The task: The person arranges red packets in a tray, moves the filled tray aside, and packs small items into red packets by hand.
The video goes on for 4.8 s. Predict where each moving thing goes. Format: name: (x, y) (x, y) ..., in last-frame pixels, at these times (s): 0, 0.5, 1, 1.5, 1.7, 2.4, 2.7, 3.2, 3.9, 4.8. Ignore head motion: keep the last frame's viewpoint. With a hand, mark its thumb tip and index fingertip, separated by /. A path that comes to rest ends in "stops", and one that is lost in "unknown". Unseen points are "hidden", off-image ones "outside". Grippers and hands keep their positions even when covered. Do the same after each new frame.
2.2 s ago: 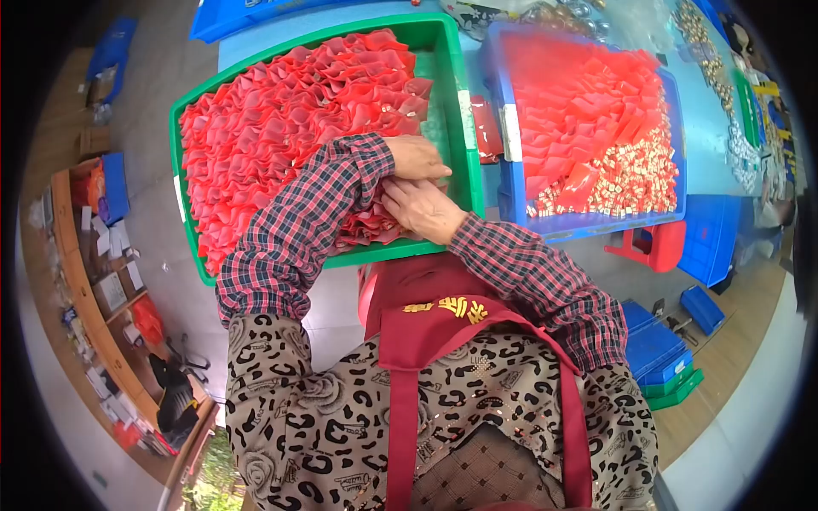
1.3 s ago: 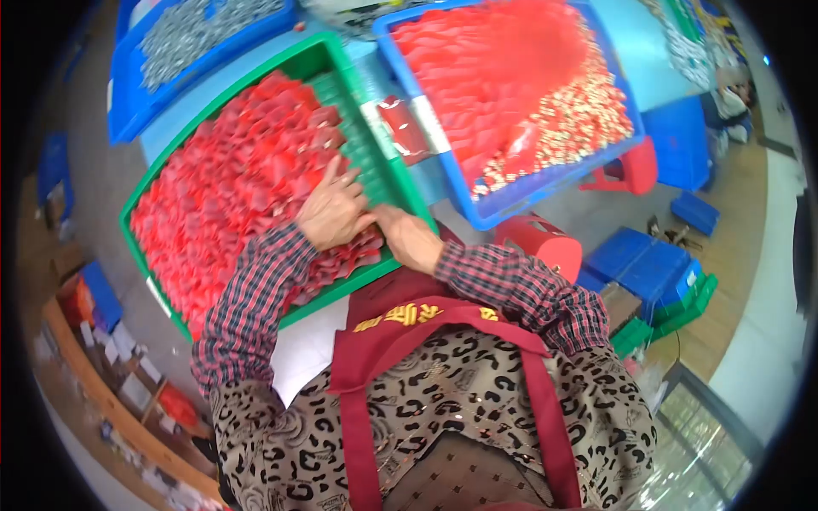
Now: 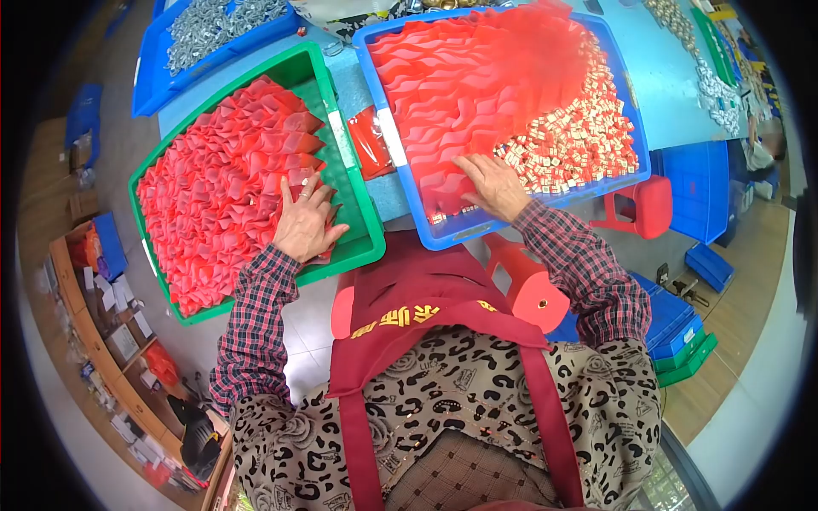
bunch of red packets: hidden (452, 180) (453, 174) (450, 177) (448, 181) (381, 201) (322, 228) (322, 225) (324, 220) (333, 224)
right hand: (469, 187)/(455, 161) (459, 194)/(433, 138) (467, 199)/(442, 163) (464, 194)/(453, 184) (466, 194)/(457, 187) (411, 212)/(396, 206) (340, 238)/(336, 236) (338, 243)/(336, 239) (332, 251)/(329, 248) (326, 254)/(316, 246)

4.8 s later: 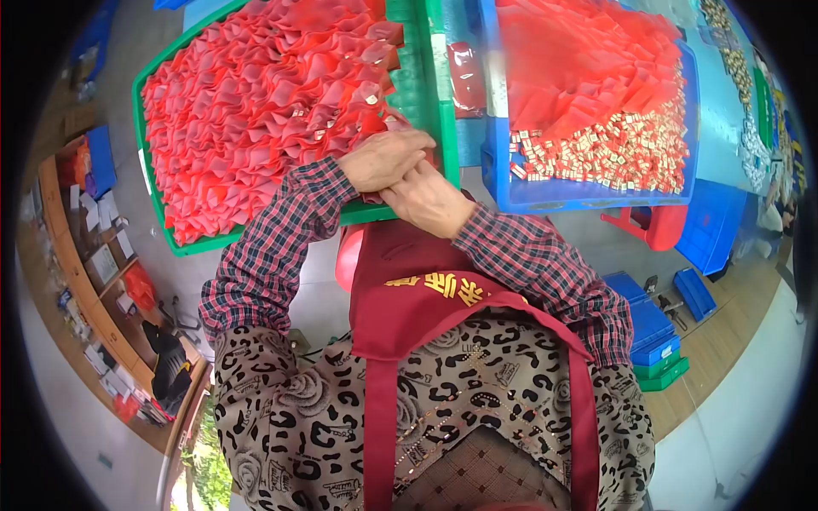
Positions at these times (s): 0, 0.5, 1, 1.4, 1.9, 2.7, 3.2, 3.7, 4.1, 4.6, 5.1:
bunch of red packets: hidden hidden hidden hidden (643, 82) (643, 82) (644, 73) (642, 73) (654, 82) (675, 114) outside
left hand: (415, 162)/(429, 150) (419, 167)/(433, 145) (437, 158)/(447, 139) (446, 153)/(448, 139) (447, 147)/(452, 129) (500, 182)/(511, 176) (488, 180)/(497, 172) unknown
right hand: (392, 194)/(381, 182) (443, 189)/(438, 178) (563, 191)/(564, 177) (609, 189)/(612, 178) (690, 157)/(693, 153) (668, 98)/(669, 60) (663, 99)/(663, 68) (662, 95)/(663, 85) (678, 103)/(683, 101) (709, 140)/(716, 138) outside

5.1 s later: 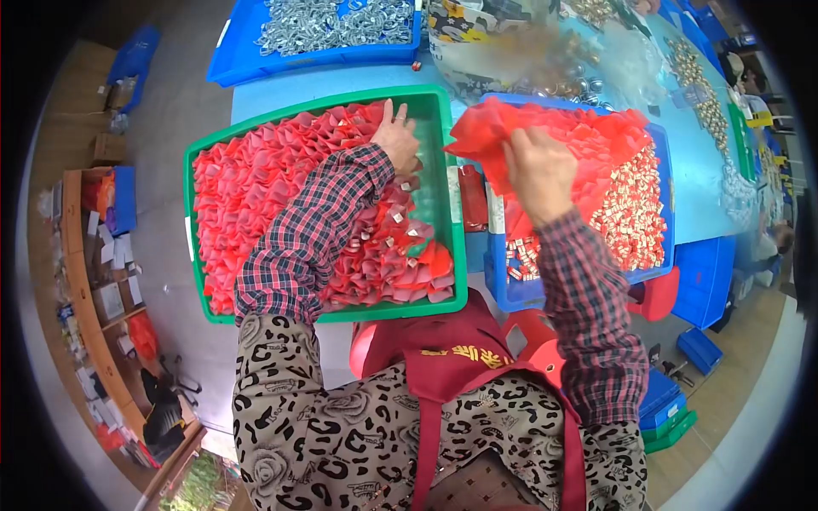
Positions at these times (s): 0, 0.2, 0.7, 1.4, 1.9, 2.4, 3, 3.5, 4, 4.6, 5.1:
bunch of red packets: (492, 138) (457, 113) (408, 107) (404, 107) (393, 113) (408, 114) (409, 116) (414, 116) (405, 115) (410, 114) (412, 118)
left hand: (412, 159)/(406, 143) (406, 161)/(398, 149) (421, 152)/(424, 132) (404, 162)/(401, 138) (403, 165)/(404, 137) (404, 163)/(397, 134) (397, 156)/(385, 125) (395, 154)/(385, 130) (394, 154)/(386, 130) (395, 153)/(388, 131) (395, 144)/(396, 113)
right hand: (514, 144)/(519, 145) (471, 118)/(470, 117) (400, 111)/(402, 110) (405, 111)/(407, 108) (393, 118)/(395, 114) (408, 123)/(409, 120) (412, 130)/(418, 120) (412, 132)/(421, 121) (406, 118)/(411, 113) (406, 126)/(414, 127) (417, 118)/(419, 111)

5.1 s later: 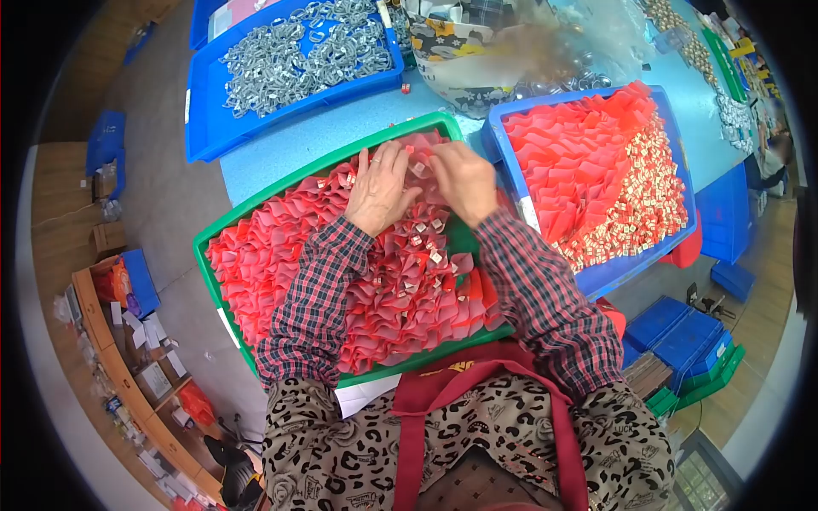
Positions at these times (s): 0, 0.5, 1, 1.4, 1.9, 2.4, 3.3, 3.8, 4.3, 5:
bunch of red packets: (424, 156) (441, 167) (441, 167) hidden hidden hidden hidden hidden hidden hidden
bunch of red packets: (631, 105) (631, 105) (631, 105) (631, 105) (631, 105) (631, 105) (637, 107) (628, 110) (631, 116) (652, 117)
left hand: (416, 191)/(407, 156) (436, 198)/(437, 157) (451, 210)/(452, 181) (470, 229)/(469, 219) (622, 289)/(625, 281) (665, 190)/(654, 176) (644, 148)/(629, 135) (639, 146)/(624, 134) (639, 144)/(624, 131) (671, 171)/(667, 162)
right hand: (435, 163)/(435, 154) (468, 223)/(465, 206) (508, 266)/(504, 253) (603, 270)/(603, 261) (672, 132)/(675, 122) (654, 119)/(650, 107) (646, 124)/(645, 96) (642, 127)/(632, 101) (640, 122)/(634, 113) (670, 123)/(668, 117)

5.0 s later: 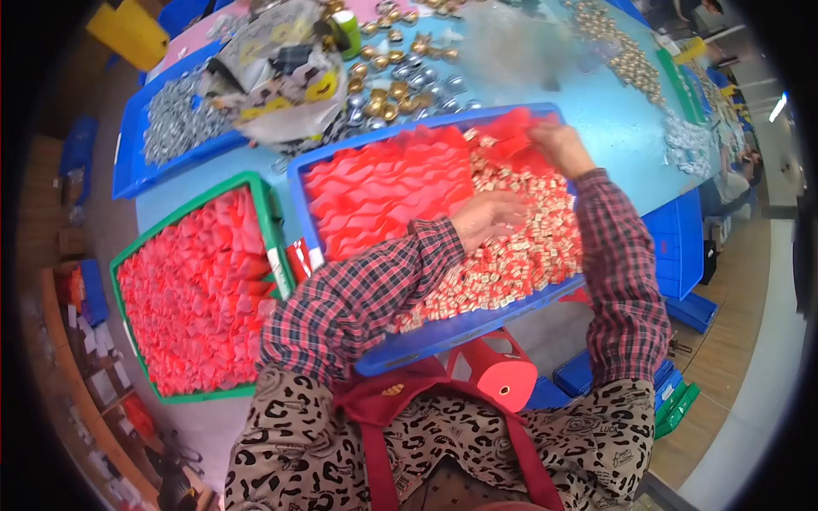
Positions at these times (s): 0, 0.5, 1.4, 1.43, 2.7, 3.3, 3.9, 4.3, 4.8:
bunch of red packets: (514, 141) (464, 231) (275, 309) (272, 305) (275, 267) (264, 261) (251, 262) (266, 265) (273, 281)
left hand: (517, 205)/(521, 194) (226, 276)/(228, 269) (265, 322)/(265, 308) (265, 321)/(265, 308) (257, 321)/(258, 304) (258, 316)/(260, 294) stops
right hand: (534, 144)/(530, 136) (493, 259)/(469, 243) (269, 335)/(263, 324) (267, 333)/(261, 323) (261, 280)/(263, 275) (257, 280)/(254, 261) (245, 281)/(235, 256) (252, 276)/(250, 262) (269, 309)/(276, 312)

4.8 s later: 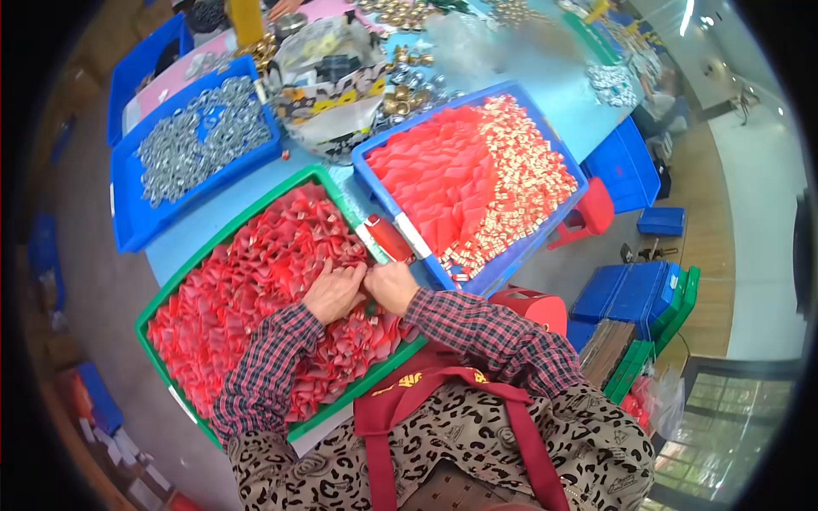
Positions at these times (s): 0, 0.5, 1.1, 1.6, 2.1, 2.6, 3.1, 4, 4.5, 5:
bunch of red packets: hidden hidden hidden (495, 172) (495, 172) (492, 174) (492, 175) (527, 154) (506, 232) (452, 279)
left hand: (360, 294)/(363, 268) (348, 278)/(351, 255) (504, 269)/(503, 257) (502, 219)/(496, 211) (495, 220)/(489, 213) (493, 219)/(486, 213) (492, 218)/(485, 212) (508, 231)/(513, 231) (373, 332)/(370, 322) (406, 311)/(395, 301)
right hand: (372, 282)/(378, 283) (364, 276)/(362, 270) (525, 187)/(519, 170) (493, 163)/(478, 142) (495, 170)/(474, 147) (493, 178)/(475, 158) (489, 175)/(474, 162) (535, 151)/(534, 146) (525, 225)/(516, 220) (473, 279)/(467, 269)

